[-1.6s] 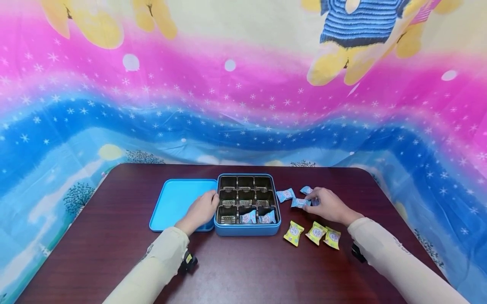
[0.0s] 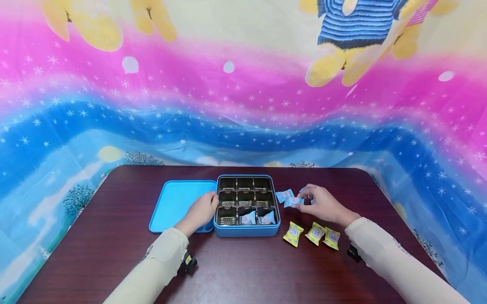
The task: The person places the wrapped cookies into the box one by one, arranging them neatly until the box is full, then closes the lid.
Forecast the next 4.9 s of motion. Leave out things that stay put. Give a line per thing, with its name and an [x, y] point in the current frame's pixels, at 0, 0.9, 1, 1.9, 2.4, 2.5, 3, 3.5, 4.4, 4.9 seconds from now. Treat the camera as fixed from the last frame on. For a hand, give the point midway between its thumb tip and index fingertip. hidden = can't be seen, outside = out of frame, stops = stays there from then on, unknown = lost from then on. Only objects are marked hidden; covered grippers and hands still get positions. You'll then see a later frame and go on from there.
blue wrapped cookie: [294, 202] [287, 201] [287, 201] [277, 207] [271, 208] [270, 208] [264, 209] [258, 210] [247, 212] [241, 213]
right hand: [299, 205] [293, 204] [291, 204] [281, 210] [275, 211] [274, 211] [269, 212] [264, 213] [252, 214] [245, 215]

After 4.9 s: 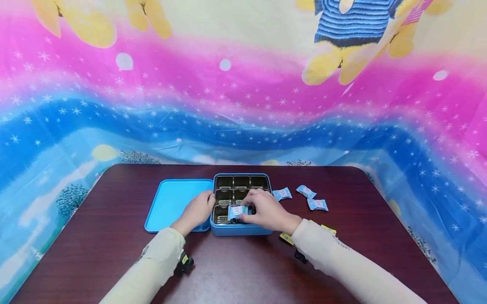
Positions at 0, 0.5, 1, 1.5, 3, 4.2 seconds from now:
blue wrapped cookie: [237, 212] [232, 213] [228, 215] stops
right hand: [242, 214] [235, 215] [231, 216] [228, 217] [226, 214] [249, 201]

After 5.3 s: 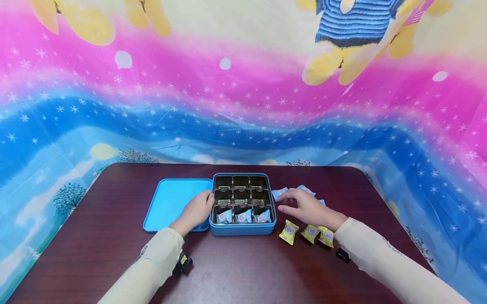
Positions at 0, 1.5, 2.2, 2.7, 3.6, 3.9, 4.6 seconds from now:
yellow wrapped cookie: [288, 231] [287, 230] [286, 230] [287, 227] [289, 213] [288, 208] [282, 202]
right hand: [281, 206] [291, 231] [292, 232] [294, 230] [295, 216] [294, 211] [288, 204]

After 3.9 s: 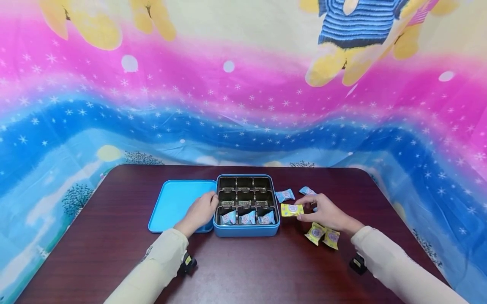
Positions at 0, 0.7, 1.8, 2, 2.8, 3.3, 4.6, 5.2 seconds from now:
yellow wrapped cookie: [291, 209] [286, 203] [276, 198] [274, 198] [268, 197] [266, 198] stops
right hand: [298, 213] [292, 206] [282, 200] [279, 199] [273, 198] [270, 198] [265, 202] [264, 200]

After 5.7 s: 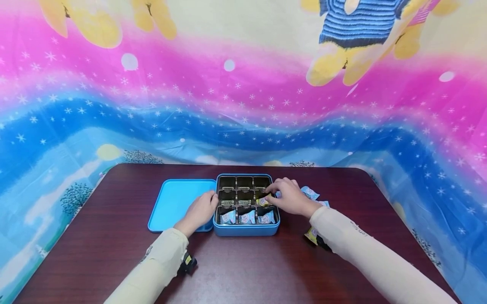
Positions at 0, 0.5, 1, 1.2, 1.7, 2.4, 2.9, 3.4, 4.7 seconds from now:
right hand: [267, 197] [273, 196] [279, 198] [282, 199] [289, 205] [301, 211] [310, 219] [315, 226] [317, 234]

